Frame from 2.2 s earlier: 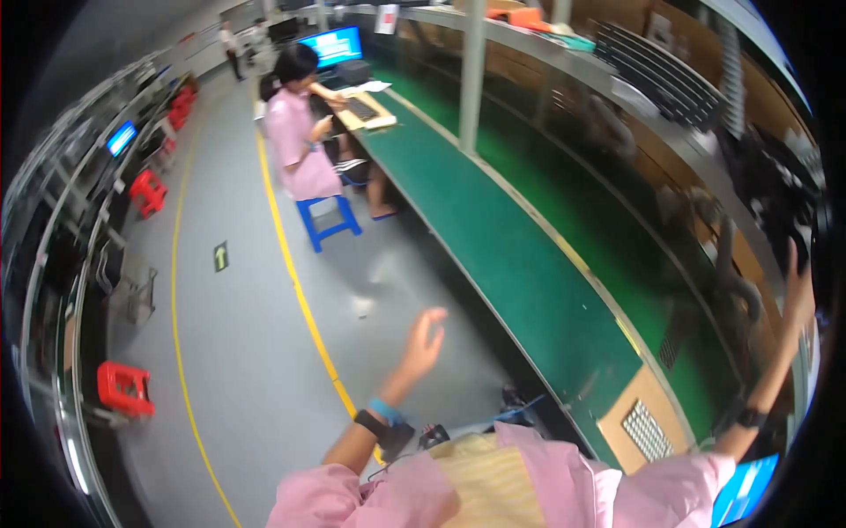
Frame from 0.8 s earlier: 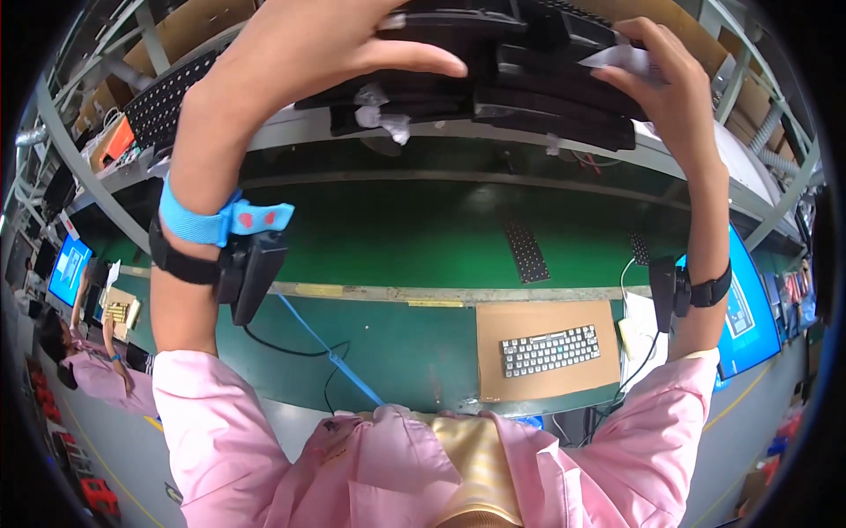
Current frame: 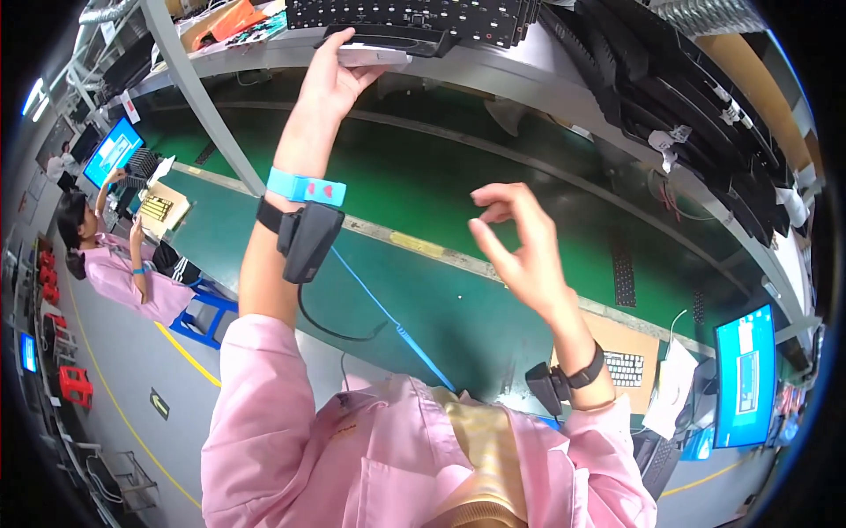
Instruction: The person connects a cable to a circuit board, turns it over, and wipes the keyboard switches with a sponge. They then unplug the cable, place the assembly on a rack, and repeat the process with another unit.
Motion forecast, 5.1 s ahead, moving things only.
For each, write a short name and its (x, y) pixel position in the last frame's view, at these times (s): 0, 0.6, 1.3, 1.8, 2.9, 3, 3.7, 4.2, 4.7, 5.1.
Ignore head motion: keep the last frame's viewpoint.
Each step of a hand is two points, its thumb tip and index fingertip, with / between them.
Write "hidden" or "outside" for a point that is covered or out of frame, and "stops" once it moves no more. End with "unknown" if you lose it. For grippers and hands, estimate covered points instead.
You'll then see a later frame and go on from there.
black slotted rack of circuit boards: (410, 21) (381, 28) (361, 212) (332, 444) (429, 348) (427, 347) (446, 327) (443, 330) (445, 315) (424, 294)
left hand: (349, 27)/(369, 37) (300, 67)/(297, 67) (194, 355)/(184, 312) outside/(231, 524) (360, 433)/(357, 423) (360, 433)/(357, 425) (406, 421)/(404, 411) (402, 408)/(406, 405) (401, 392)/(408, 386) (386, 390)/(380, 381)
right hand: (482, 227)/(486, 198) (466, 84)/(445, 72) (446, 176)/(424, 147) (475, 386)/(458, 363) (458, 405)/(453, 384) (462, 405)/(457, 390) (495, 394)/(476, 392) (523, 487)/(518, 477) (602, 461)/(601, 458) (671, 327)/(674, 330)

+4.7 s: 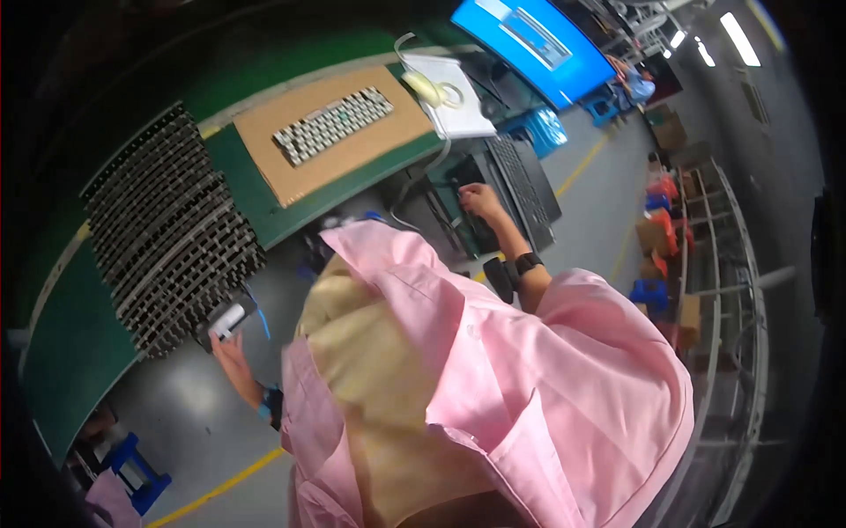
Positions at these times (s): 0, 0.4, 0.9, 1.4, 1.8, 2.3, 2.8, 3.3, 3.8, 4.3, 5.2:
black slotted rack of circuit boards: (174, 235) (152, 244) (172, 237) (199, 220) stops
white USB cable: (400, 41) (400, 41) (419, 17) outside (396, 51) (403, 52) (429, 47) (429, 50) (395, 42) (370, 81) (376, 74)
black keyboard circuit board: hidden hidden hidden (273, 296) (267, 288) (282, 273) (332, 143) (377, 61) (375, 61) (340, 107) (343, 105)
left hand: (215, 337)/(217, 325) (205, 350)/(200, 349) (231, 335)/(221, 332) (284, 296)/(265, 307) (282, 276)/(267, 266) (285, 278)/(277, 284) unknown
right hand: (462, 190)/(458, 188) (412, 38)/(420, 39) (422, 26)/(426, 25) outside (404, 60)/(396, 57) (405, 63)/(399, 60) (418, 60)/(413, 56) (410, 59)/(411, 52) (400, 56)/(397, 56) (377, 92)/(375, 86) (381, 84)/(377, 71)

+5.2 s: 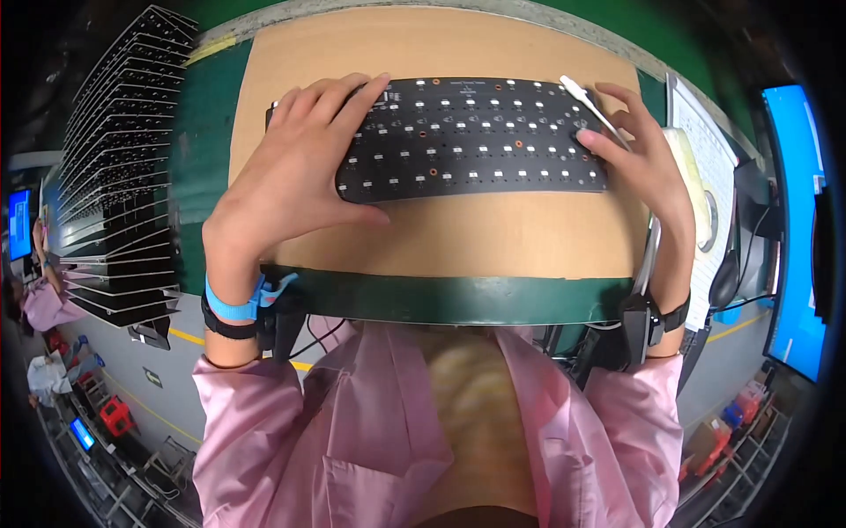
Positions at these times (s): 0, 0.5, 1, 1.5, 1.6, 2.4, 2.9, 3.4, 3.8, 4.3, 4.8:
white USB cable: (588, 104) (597, 106) (597, 113) (624, 132) (602, 136) (615, 140) (608, 140) (626, 167) (628, 172) (633, 206) (626, 194)
black keyboard circuit board: (443, 137) (429, 184) (427, 175) (429, 183) (430, 183) (432, 184) (436, 175) (433, 172) (437, 170) (423, 189) (435, 177)
keyboard switch plate with white switches: (450, 167) (450, 167) (429, 156) hidden hidden hidden hidden hidden hidden (413, 108) hidden
left hand: (361, 204)/(381, 79) (372, 247)/(382, 122) (381, 240)/(387, 122) (378, 245)/(379, 129) (377, 243)/(378, 127) (379, 242)/(381, 131) (365, 235)/(384, 128) (366, 238)/(391, 137) (369, 239)/(394, 136) (356, 227)/(380, 121) (364, 239)/(396, 128)
right hand: (584, 138)/(596, 97) (598, 163)/(597, 110) (578, 143)/(602, 116) (598, 150)/(622, 131) (588, 153)/(609, 136) (588, 158)/(600, 144) (584, 163)/(599, 151) (584, 178)/(601, 165) (589, 181)/(605, 167) (595, 189)/(600, 182) (593, 197)/(611, 185)

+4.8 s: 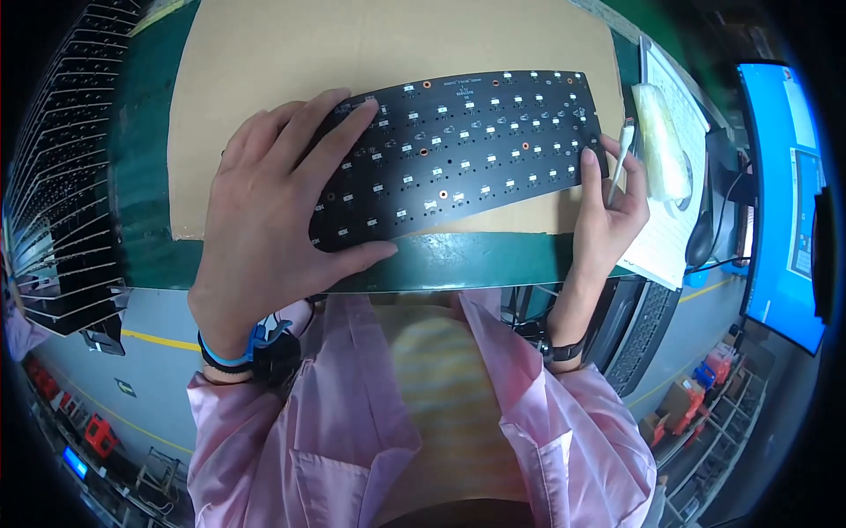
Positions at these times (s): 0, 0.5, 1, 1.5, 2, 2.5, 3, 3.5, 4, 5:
white USB cable: (623, 148) (591, 70) (478, 220) (335, 246) (331, 242) (323, 239) (329, 241) (318, 268) (312, 297) (275, 114)
black keyboard circuit board: (423, 156) (422, 114) (360, 146) (328, 178) (317, 179) (308, 180) (320, 179) (402, 151) (404, 159) hidden
keyboard switch plate with white switches: hidden hidden hidden hidden hidden hidden hidden (409, 196) (394, 133) (449, 169)
left hand: (357, 237)/(375, 108) (383, 185)/(365, 74) (307, 238)/(328, 126) (304, 248)/(323, 167) (304, 241)/(320, 169) (298, 227)/(309, 160) (300, 214)/(300, 153) (266, 212)/(250, 178) (195, 224)/(173, 205) (272, 283)/(227, 168)
right hand: (591, 154)/(606, 140) (565, 83)/(572, 70) (467, 249)/(452, 228) (340, 270)/(338, 270) (333, 265)/(336, 263) (320, 258)/(320, 258) (321, 264)/(321, 262) (586, 135)/(595, 105) (644, 138)/(666, 93) (585, 236)/(586, 194)

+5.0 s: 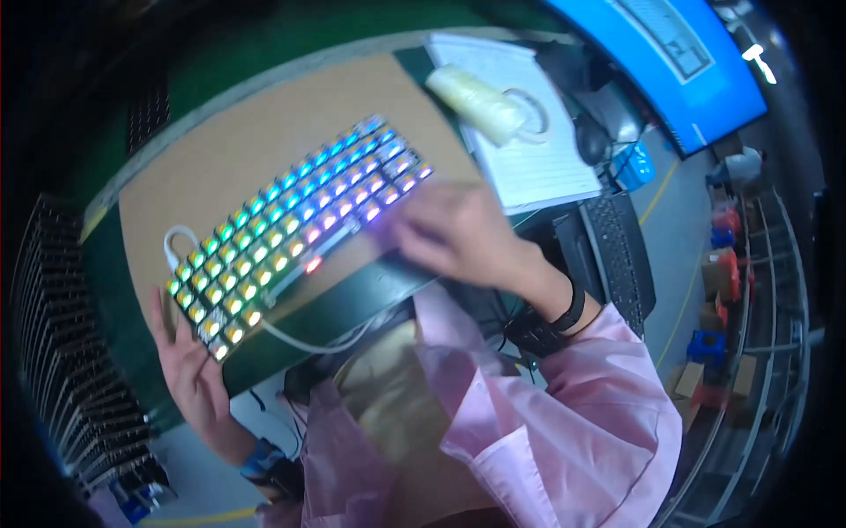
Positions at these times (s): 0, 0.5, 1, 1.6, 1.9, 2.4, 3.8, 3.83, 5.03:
white USB cable: (172, 238) (172, 238) (172, 238) (172, 238) (172, 238) (172, 238) (236, 359) (239, 356) (272, 252)
black keyboard circuit board: hidden hidden hidden hidden hidden hidden (272, 214) (275, 214) (276, 109)
keyboard switch plate with white switches: (293, 231) (292, 228) (290, 225) (289, 232) (321, 190) (289, 225) hidden hidden (308, 198)
pale yellow sponge block: (476, 104) (494, 49) (495, 156) (439, 123) (194, 257) (494, 138) (536, 94) stops
left hand: (207, 353)/(158, 287) (199, 359)/(149, 303) (178, 349)/(153, 301) (203, 362)/(144, 311) (207, 357)/(149, 312) (207, 349)/(152, 301) (161, 304)/(171, 332) (171, 299)/(179, 330) (290, 183)/(180, 77)
right hand: (408, 225)/(384, 194) (472, 95)/(493, 35) (483, 190)/(485, 136) (439, 166)/(441, 127) (249, 295)/(213, 228) (486, 171)/(495, 128) (387, 111)/(401, 72) (381, 114)/(393, 77) (273, 285)/(295, 305)

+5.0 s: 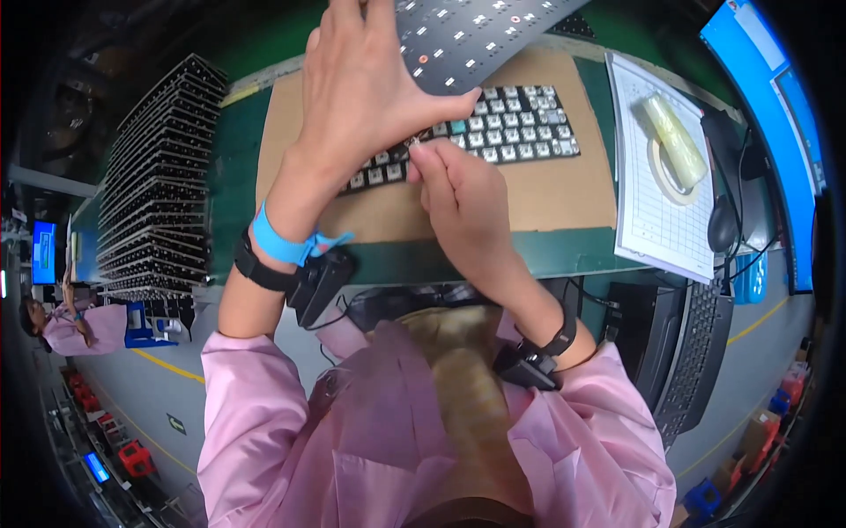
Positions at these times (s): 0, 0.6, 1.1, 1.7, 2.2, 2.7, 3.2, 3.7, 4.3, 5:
white USB cable: (415, 144) (603, 215) (566, 261) (534, 331) (558, 304) (654, 244) (641, 141) (599, 144) (589, 119) (569, 102)
black keyboard circuit board: (469, 33) outside outside outside outside hidden hidden hidden hidden hidden
black keyboard circuit board: hidden hidden hidden (148, 314) (275, 121) (522, 151) (501, 157) (460, 161) (459, 148) (451, 137)
left hand: (459, 90)/outside outside unknown
right hand: (410, 154)/(415, 187) (585, 130)/(571, 144) (570, 168)/(558, 179) (577, 188)/(561, 192) (574, 178)/(559, 185) (649, 142)/(630, 149) (614, 140)/(611, 132) (581, 140)/(578, 125) (573, 125)/(574, 109) (558, 121)/(563, 102)

